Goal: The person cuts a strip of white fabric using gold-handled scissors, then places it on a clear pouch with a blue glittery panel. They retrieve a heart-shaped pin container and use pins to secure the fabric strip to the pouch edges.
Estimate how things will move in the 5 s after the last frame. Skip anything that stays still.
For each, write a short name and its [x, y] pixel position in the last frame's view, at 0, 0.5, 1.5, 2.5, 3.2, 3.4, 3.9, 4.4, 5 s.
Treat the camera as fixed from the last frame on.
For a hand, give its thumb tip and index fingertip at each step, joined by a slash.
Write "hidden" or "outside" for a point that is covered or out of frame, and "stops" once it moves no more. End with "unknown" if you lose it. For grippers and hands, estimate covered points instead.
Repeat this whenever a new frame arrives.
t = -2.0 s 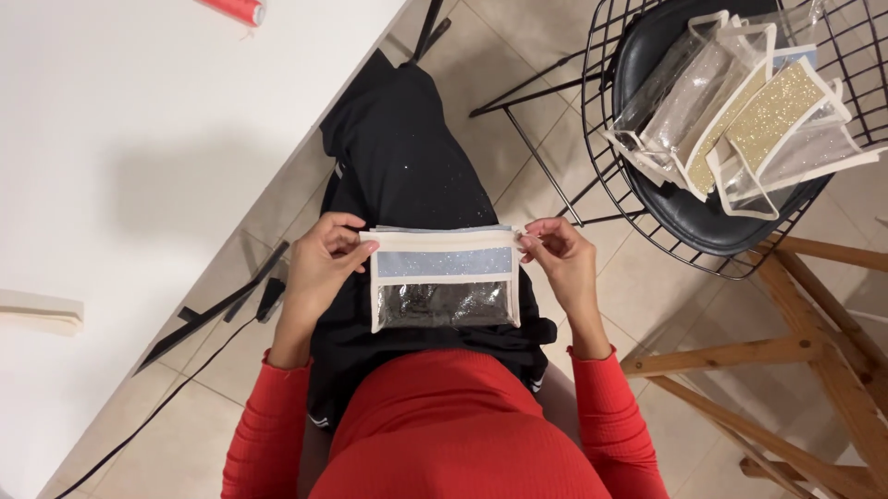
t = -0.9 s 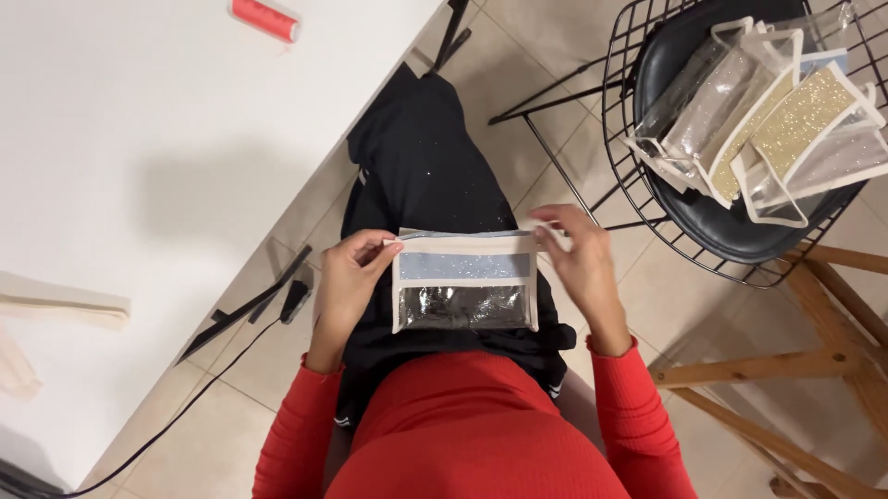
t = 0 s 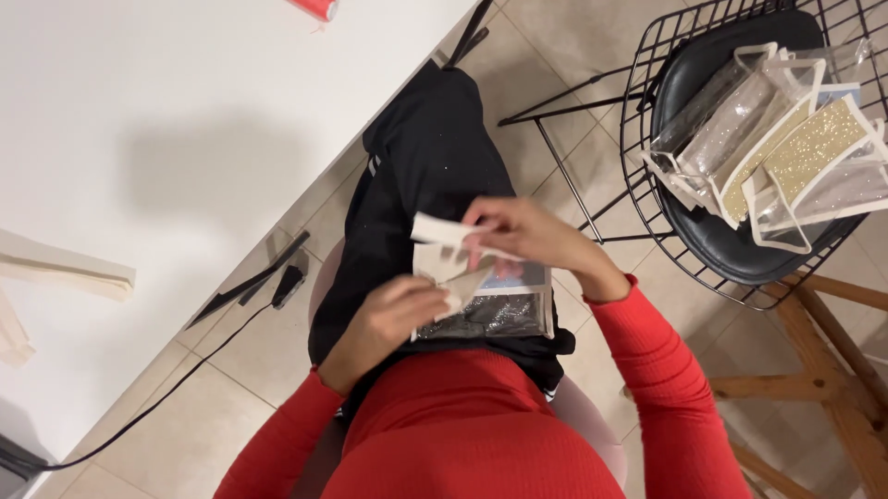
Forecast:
clear pouch with blue glitter panel: [483, 297] [480, 302] [484, 309] [476, 301] [470, 310] [468, 309] [468, 308] [474, 303] [489, 298]
white fabric zipper strip: [465, 238] [447, 264] [484, 262] [465, 258] [470, 266] [474, 267] [470, 266] [467, 260] [486, 257]
left hand: [432, 308]/[443, 301] [428, 279]/[414, 271] [421, 264]/[419, 263] [414, 269]/[411, 265] [416, 266]/[414, 265] [416, 263]/[414, 262] [413, 264]/[413, 260] stops
right hand: [473, 233]/[469, 232] [449, 265]/[454, 266] [539, 259]/[541, 264] [524, 257]/[528, 236] [502, 329]/[482, 305] [485, 328]/[447, 289] [478, 328]/[444, 292] [543, 251]/[545, 250] [559, 265]/[562, 261]

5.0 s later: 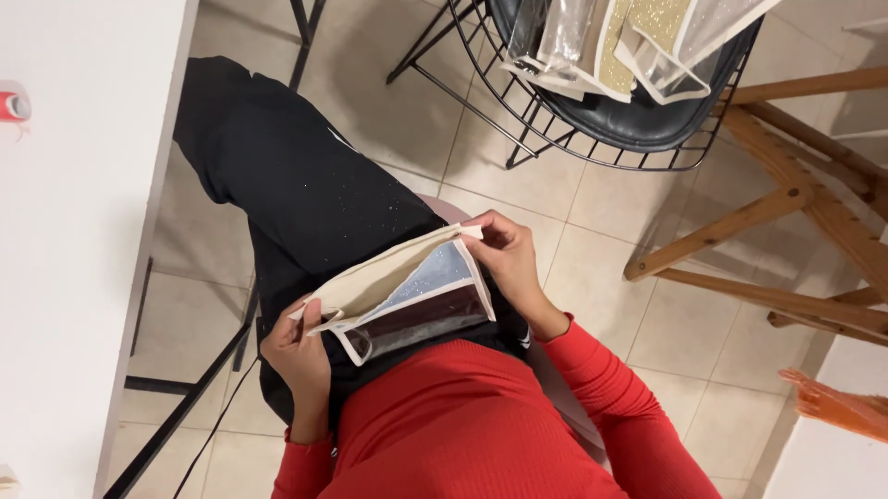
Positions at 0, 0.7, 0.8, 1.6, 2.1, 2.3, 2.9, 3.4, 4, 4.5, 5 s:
left hand: [315, 301]/[316, 294] [326, 303]/[324, 297] [326, 302]/[326, 296] [327, 301]/[331, 297] [328, 301]/[331, 298] [326, 304]/[330, 303] [324, 308]/[331, 315] [323, 305]/[327, 314] [318, 300]/[324, 306] [322, 299]/[327, 301] [324, 296]/[328, 292]
right hand: [461, 238]/[464, 232] [482, 221]/[480, 223] [483, 220]/[480, 223] [481, 221]/[479, 223] [483, 216]/[480, 219] [478, 217]/[474, 219] [479, 213]/[478, 216] [477, 218]/[475, 221] [473, 224]/[471, 225] [476, 219]/[470, 222] [479, 223]/[476, 228]

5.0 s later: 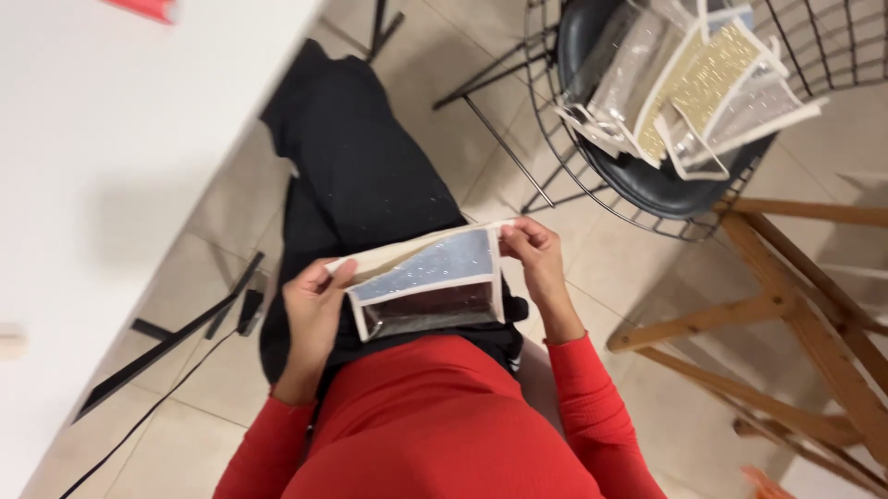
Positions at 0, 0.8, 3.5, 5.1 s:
clear pouch with blue glitter panel: [427, 284] [421, 291] outside outside
white fabric zipper strip: [419, 243] [415, 244] outside hidden
left hand: [348, 265]/[352, 263] [354, 268]/[357, 262] outside outside

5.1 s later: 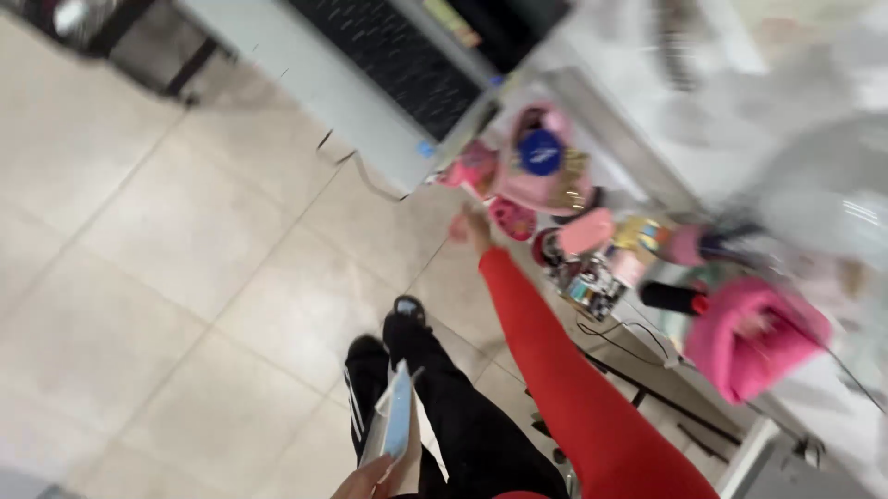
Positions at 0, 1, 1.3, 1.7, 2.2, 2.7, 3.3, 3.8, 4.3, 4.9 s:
clear pouch with blue glitter panel: [395, 427] [423, 431] [440, 428] outside outside outside outside outside outside outside
pink heart-shaped pin container: [461, 226] [493, 277] [545, 400] outside outside outside outside outside outside outside
left hand: [378, 465]/[379, 459] [410, 457]/[425, 449] [408, 455]/[414, 451] outside outside outside outside outside outside outside
right hand: [467, 208]/[457, 225] [501, 290]/[494, 310] [557, 423]/[544, 438] outside outside outside outside outside outside outside

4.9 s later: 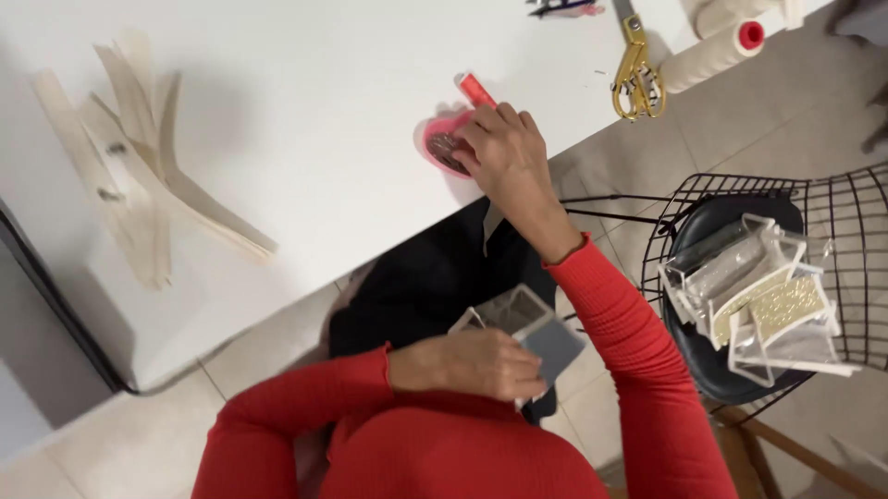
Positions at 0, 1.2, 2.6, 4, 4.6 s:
clear pouch with blue glitter panel: [527, 340] [513, 393] [524, 332] [524, 330] [513, 329]
left hand: [529, 385]/[528, 379] [501, 419]/[515, 416] [507, 276]/[510, 273] [508, 274]/[510, 273] [493, 274]/[494, 266]
right hand: [458, 152]/[462, 138] [467, 139]/[466, 128] [479, 150]/[490, 142] [468, 140]/[474, 127] [536, 265]/[532, 264]

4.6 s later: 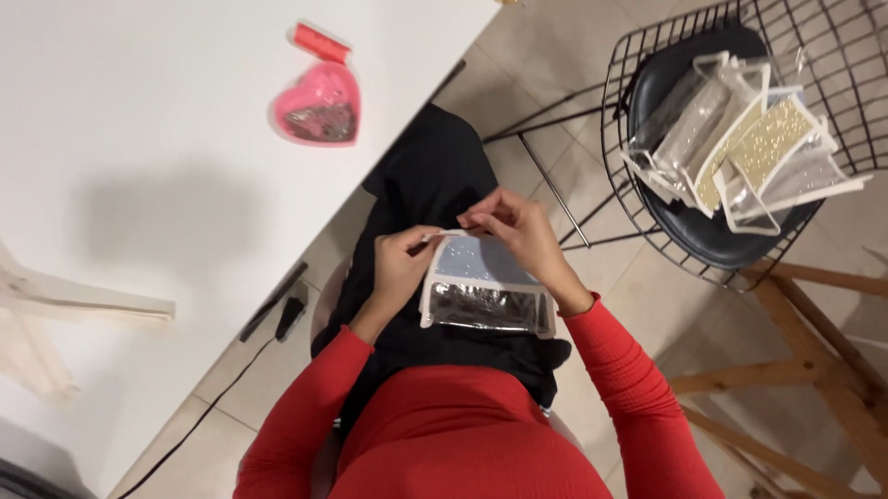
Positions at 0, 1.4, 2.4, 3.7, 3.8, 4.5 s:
clear pouch with blue glitter panel: [483, 284] [498, 300] [483, 295] [457, 291] stops
white fabric zipper strip: [461, 233] [498, 254] [481, 257] [442, 252] stops
left hand: [444, 237]/[443, 228] [447, 238]/[443, 244] [431, 249]/[424, 252] [414, 250]/[414, 248] stops
right hand: [476, 212]/[473, 212] [453, 329]/[447, 318] [522, 297]/[520, 293] [443, 251]/[439, 243] stops

